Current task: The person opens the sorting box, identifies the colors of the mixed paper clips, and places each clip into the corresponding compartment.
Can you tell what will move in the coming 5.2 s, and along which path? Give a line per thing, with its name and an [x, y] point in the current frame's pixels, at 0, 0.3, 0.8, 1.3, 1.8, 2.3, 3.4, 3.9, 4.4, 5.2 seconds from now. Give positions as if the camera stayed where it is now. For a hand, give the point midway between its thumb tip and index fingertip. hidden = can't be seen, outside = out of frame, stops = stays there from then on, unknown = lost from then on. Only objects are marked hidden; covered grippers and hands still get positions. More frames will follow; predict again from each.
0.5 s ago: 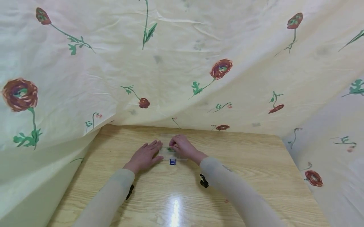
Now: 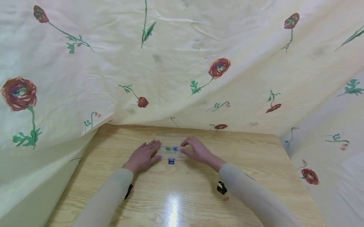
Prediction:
pink paper clip: [226, 199] [226, 199] [226, 199] [226, 199] [226, 199] [226, 199] [226, 198] [223, 199] [212, 183] hidden
right hand: [187, 149] [199, 155] [219, 168] [227, 181] [230, 192] [231, 197] [231, 200] [228, 201] [219, 183] unknown

